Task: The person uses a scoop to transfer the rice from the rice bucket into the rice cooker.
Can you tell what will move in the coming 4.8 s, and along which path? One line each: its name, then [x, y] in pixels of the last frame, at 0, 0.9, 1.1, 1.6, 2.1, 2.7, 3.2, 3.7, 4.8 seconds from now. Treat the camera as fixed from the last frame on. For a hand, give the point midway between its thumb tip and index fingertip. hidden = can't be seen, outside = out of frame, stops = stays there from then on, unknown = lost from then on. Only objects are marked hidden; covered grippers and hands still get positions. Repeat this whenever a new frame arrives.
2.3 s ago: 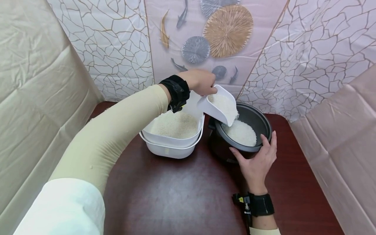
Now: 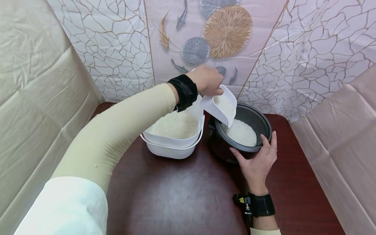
white plastic rice scoop: [221, 104] [226, 102] [227, 101] [238, 101] [241, 100] [241, 100] [241, 100] [232, 95] [172, 98]
left hand: [219, 90] [229, 85] [230, 85] [238, 87] [239, 88] [239, 89] [234, 89] [218, 86] [159, 92]

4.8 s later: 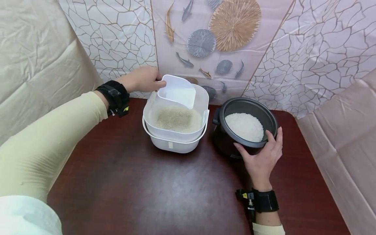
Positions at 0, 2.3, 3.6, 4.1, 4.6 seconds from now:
white plastic rice scoop: [177, 93] [166, 118] [177, 113] [178, 114] [179, 119]
left hand: [164, 86] [176, 99] [182, 100] [181, 103] [182, 110]

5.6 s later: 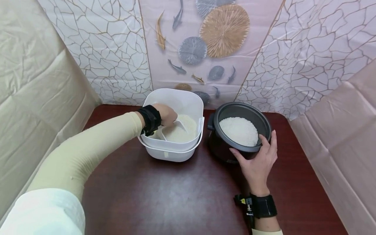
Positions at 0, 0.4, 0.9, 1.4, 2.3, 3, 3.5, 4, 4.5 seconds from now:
white plastic rice scoop: [173, 129] [174, 128] [176, 125] [177, 122] [174, 117] [175, 109] [177, 103] [184, 98] [202, 95]
left hand: [172, 124] [173, 120] [175, 114] [177, 109] [170, 103] [167, 99] [167, 94] [172, 90] [189, 87]

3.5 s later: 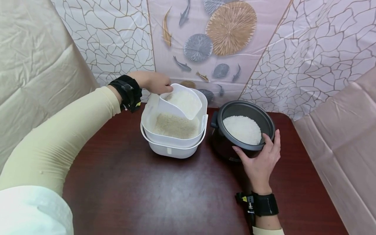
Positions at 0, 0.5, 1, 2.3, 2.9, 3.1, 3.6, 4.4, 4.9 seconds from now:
white plastic rice scoop: [182, 101] [189, 95] [207, 93] [224, 99] stops
left hand: [172, 91] [177, 87] [194, 84] [219, 86] [218, 86] [218, 87] [218, 86] [221, 85] [222, 85]

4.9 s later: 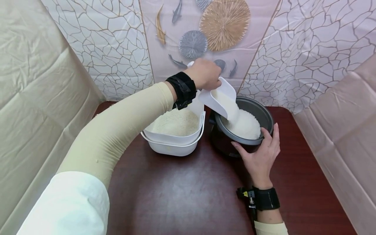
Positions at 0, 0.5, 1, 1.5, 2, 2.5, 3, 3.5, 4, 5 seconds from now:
white plastic rice scoop: [220, 97] [227, 102] [237, 104] [240, 103] [243, 95] [245, 95] [246, 95] [243, 93] [233, 94] [188, 87]
left hand: [218, 82] [226, 85] [233, 89] [235, 89] [239, 86] [239, 87] [240, 86] [231, 83] [218, 87] [173, 85]

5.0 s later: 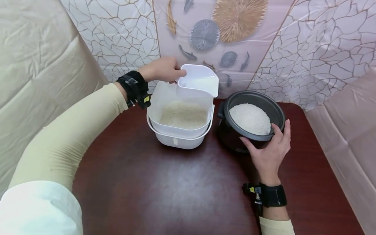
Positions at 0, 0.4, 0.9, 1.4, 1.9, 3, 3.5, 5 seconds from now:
white plastic rice scoop: [198, 80] [188, 84] [179, 91] [177, 96] [183, 106] [190, 111] [187, 114] [185, 122]
left hand: [182, 78] [175, 81] [169, 86] [179, 89] [190, 93] [197, 96] [192, 102] [183, 116]

